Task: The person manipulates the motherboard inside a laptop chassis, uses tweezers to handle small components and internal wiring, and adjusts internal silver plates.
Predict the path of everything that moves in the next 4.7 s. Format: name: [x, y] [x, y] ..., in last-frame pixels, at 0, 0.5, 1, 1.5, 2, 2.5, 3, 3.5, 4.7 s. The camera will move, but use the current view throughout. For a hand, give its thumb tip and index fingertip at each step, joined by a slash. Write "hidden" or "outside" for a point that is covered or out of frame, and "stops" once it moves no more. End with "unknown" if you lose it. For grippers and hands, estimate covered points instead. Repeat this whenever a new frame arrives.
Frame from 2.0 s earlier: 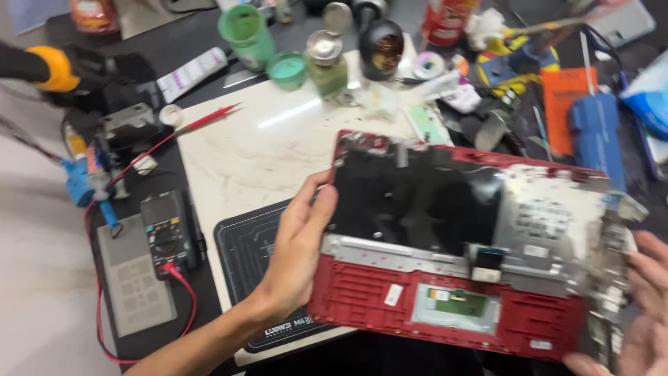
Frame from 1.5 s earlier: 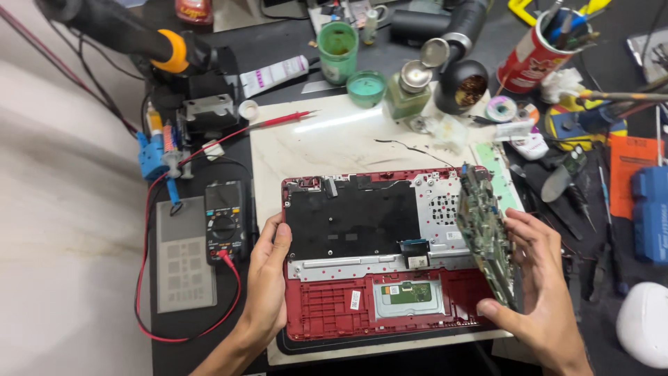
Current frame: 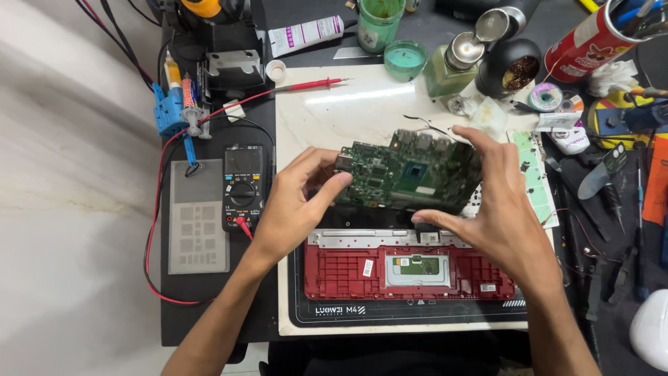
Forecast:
green motherboard: [407, 174] [385, 173] [373, 187] [375, 190] [375, 187] stops
short black ribbon cable: hidden hidden hidden hidden hidden [335, 161] [333, 136] [333, 136] [352, 155]
left hand: [349, 177]/[352, 166] [331, 179]/[333, 161] [323, 179]/[318, 169] [322, 172]/[317, 176] [329, 152]/[351, 137] [338, 152]/[336, 151] [326, 146]/[323, 145] [325, 146]/[322, 145] [326, 144]/[333, 133]
right hand: [413, 224]/[460, 128] [431, 170]/[448, 114] [427, 177]/[434, 131] [429, 185]/[433, 138] [434, 177]/[431, 144] [430, 186]/[422, 154] [428, 185]/[422, 159] [429, 181]/[429, 162] [438, 159]/[440, 147]

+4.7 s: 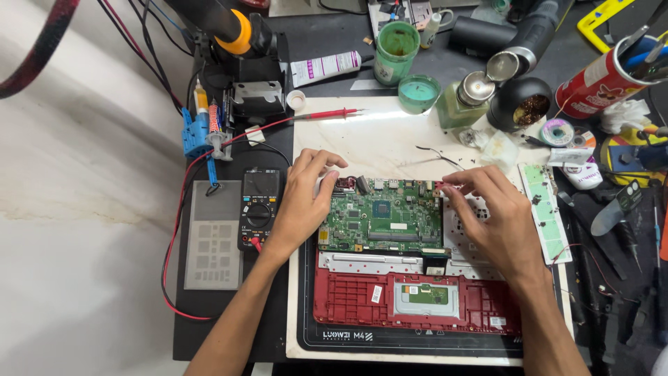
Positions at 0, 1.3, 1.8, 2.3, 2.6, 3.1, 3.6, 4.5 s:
left hand: [336, 175]/[343, 164] [345, 208]/[370, 197] [343, 211]/[370, 198] [342, 210]/[368, 198] [341, 209]/[368, 198] [343, 209]/[368, 197] [342, 208]/[367, 198] [341, 202]/[361, 195]
right hand: [446, 192]/[448, 181] [470, 204]/[433, 186] [472, 205]/[441, 172] [528, 171]/[510, 148] [523, 166]/[512, 145] [507, 168]/[499, 151] [500, 168]/[495, 153] [437, 199]/[431, 178]

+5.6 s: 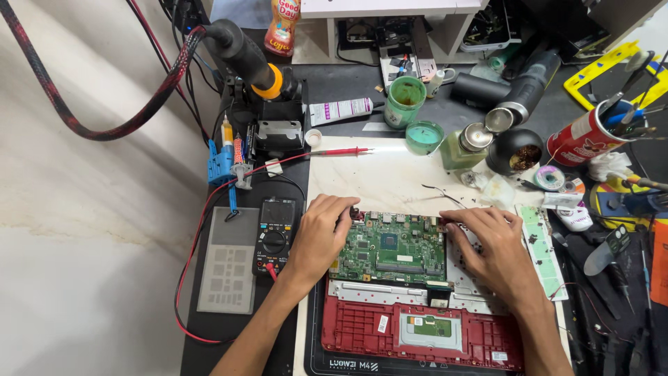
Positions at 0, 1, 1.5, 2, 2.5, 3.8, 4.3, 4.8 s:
red laptop chassis: [423, 289] [422, 286] [419, 286] [418, 286] [415, 288] [421, 298] [414, 299] [412, 302]
left hand: [349, 212]/[356, 200] [361, 222]/[350, 200] [360, 222]/[339, 195] [357, 223]/[340, 193] [369, 229]/[348, 197] [385, 231]/[383, 206] [370, 224]/[368, 201] [370, 225]/[368, 206]
right hand: [450, 232]/[445, 218] [474, 217]/[474, 204] [512, 211]/[517, 203] [518, 214]/[520, 218] [511, 215]/[517, 224] [651, 133]/[656, 131] outside outside

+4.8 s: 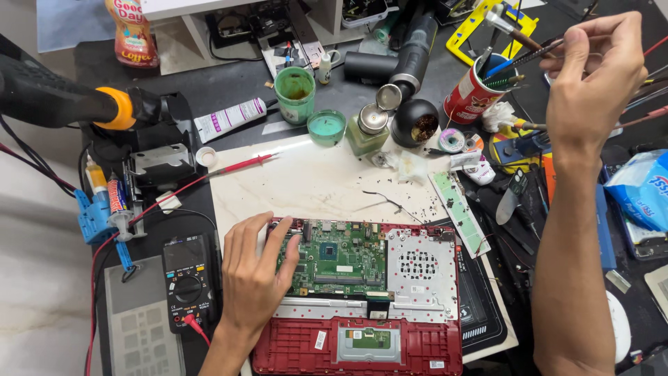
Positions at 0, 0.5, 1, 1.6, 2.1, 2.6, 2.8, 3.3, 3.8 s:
red laptop chassis: [360, 296] [361, 296] [361, 296] [361, 296] [361, 296] [361, 296] [361, 296] [359, 289] [357, 274]
dark metal tweezers: [543, 50] [552, 46] [571, 38] [568, 28] [546, 27] [349, 112] [319, 170] [329, 178] [330, 169]
brown-handled brush: [519, 37] [535, 28] [533, 18] [499, 34] hidden hidden hidden hidden hidden
left hand: [293, 239]/[285, 219] [379, 191]/[377, 169] outside/[543, 3] outside/[483, 16] [506, 59]/[499, 25] [331, 153]/[327, 154] [312, 209]/[309, 204] [317, 238]/[291, 216] [290, 234]/[287, 219]
right hand: [580, 36]/[577, 42] [600, 23]/[592, 26] [600, 12]/[598, 25] [625, 7]/[608, 16] [597, 2]/[595, 3] [356, 133]/[378, 89] [321, 188]/[307, 172] [320, 189]/[306, 184] [328, 179]/[324, 169]

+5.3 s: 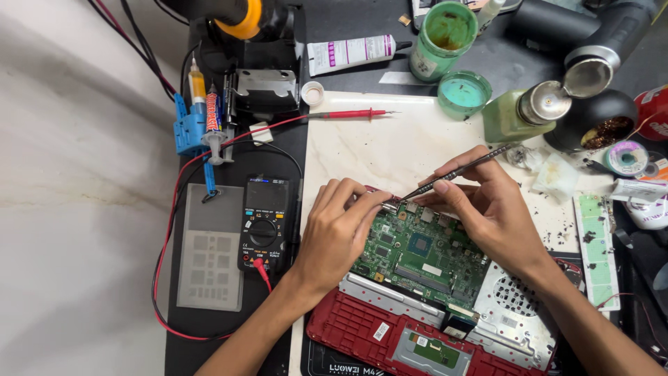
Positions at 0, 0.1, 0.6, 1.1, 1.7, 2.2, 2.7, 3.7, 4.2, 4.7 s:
dark metal tweezers: [454, 173] [453, 175] [456, 174] [447, 184] [445, 188] [443, 191] [443, 194] [438, 197] [439, 193] [442, 190]
left hand: [377, 213]/[387, 192] [379, 215]/[391, 194] [369, 225]/[390, 205] [380, 225]/[390, 204] [380, 227]/[389, 207] [379, 229]/[389, 210] [379, 227]/[387, 208] [377, 221]/[383, 207] [366, 221]/[385, 209] [381, 222]/[374, 203]
right hand: [443, 186]/[442, 174] [442, 185]/[440, 176] [441, 187]/[441, 174] [433, 197]/[427, 186] [432, 201]/[424, 189] [430, 205]/[427, 191] [431, 206]/[425, 195] [426, 208]/[425, 194] [428, 205]/[425, 190] [430, 202]/[427, 187]

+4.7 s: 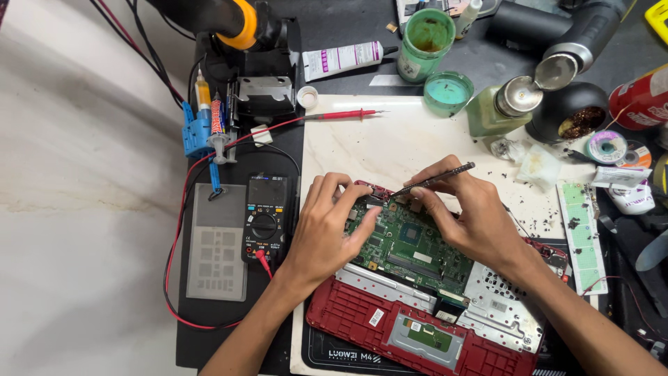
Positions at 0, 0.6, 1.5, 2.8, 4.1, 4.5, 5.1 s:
left hand: [374, 213]/[366, 195] [376, 197]/[365, 197] [382, 211]/[368, 206] [366, 199]/[357, 199] [369, 204]/[357, 188] [364, 214]/[366, 203] [357, 245]/[367, 208]

